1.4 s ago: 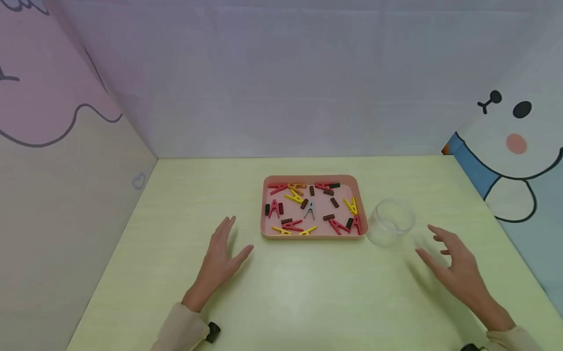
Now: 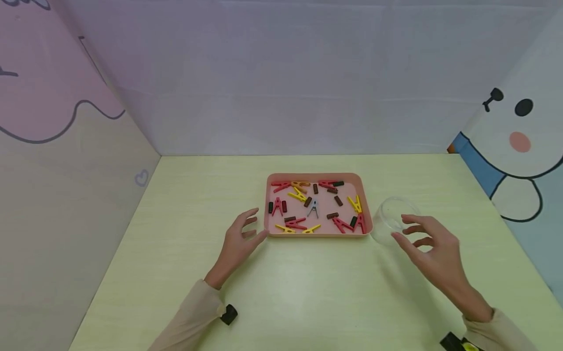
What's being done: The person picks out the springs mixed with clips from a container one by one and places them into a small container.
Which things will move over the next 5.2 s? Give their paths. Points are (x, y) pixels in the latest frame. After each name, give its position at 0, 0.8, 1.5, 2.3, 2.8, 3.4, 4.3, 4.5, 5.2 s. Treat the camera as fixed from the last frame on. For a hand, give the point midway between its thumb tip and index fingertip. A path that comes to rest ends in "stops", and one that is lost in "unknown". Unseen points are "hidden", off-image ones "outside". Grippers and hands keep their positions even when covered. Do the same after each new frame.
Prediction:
right hand: (395, 227) (367, 218) (350, 214) (335, 209) (330, 211) (327, 215) (329, 214) stops

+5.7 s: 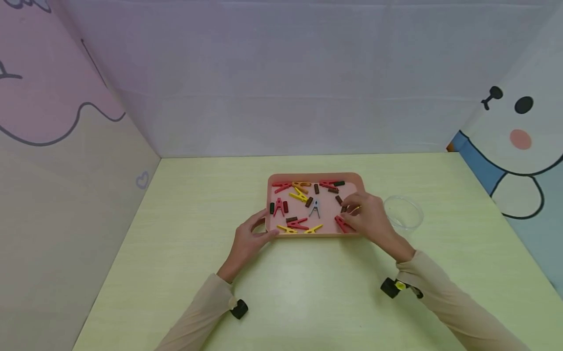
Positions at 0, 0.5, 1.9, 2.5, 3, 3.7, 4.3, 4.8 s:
small brown spring: (343, 210) (350, 208) (374, 203) (385, 203) (390, 203) (391, 205) (378, 217) (378, 217)
right hand: (340, 211) (346, 209) (372, 204) (381, 204) (386, 204) (387, 206) (389, 205) (383, 202)

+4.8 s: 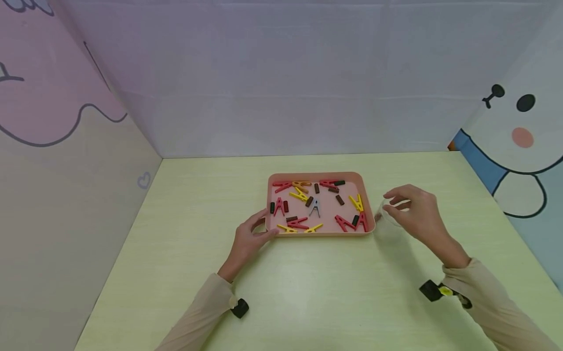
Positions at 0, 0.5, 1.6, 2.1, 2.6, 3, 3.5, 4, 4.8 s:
right hand: (383, 201) (375, 202) (361, 204) (353, 209) (351, 211) (352, 218) (350, 220) (349, 220) (346, 216)

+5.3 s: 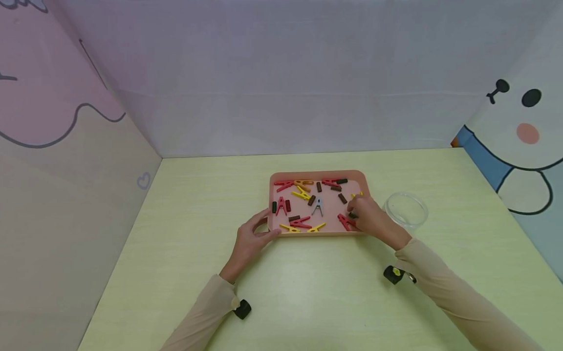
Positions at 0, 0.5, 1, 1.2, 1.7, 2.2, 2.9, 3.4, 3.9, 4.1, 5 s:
small dark green spring: (353, 214) (352, 211) (352, 212) (351, 212) (350, 209) (351, 205) (359, 199) (368, 198) (378, 197) (382, 197) (391, 200)
right hand: (349, 217) (348, 215) (348, 215) (346, 215) (345, 211) (345, 208) (355, 203) (364, 200) (373, 200) (377, 200) (385, 203)

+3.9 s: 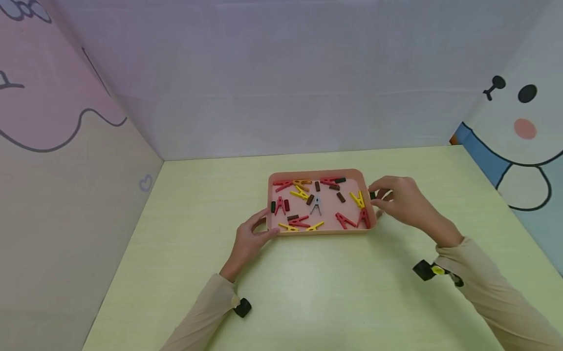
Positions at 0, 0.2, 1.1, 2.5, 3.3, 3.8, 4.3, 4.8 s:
small dark green spring: (373, 195) (377, 195) (386, 198) (392, 206) (401, 216) stops
right hand: (368, 198) (373, 198) (381, 201) (388, 208) (386, 203) (380, 199) (372, 196) (361, 194)

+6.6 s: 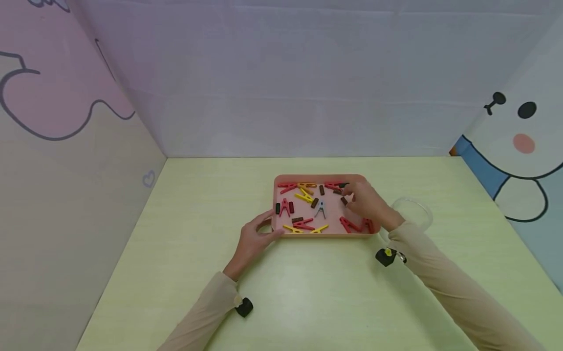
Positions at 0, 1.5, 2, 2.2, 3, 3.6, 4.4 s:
small brown spring: (344, 201) (344, 202) (345, 203) (343, 204) (344, 204) (350, 203) (359, 203)
right hand: (341, 201) (340, 206) (342, 208) (339, 208) (340, 205) (346, 205) (355, 204)

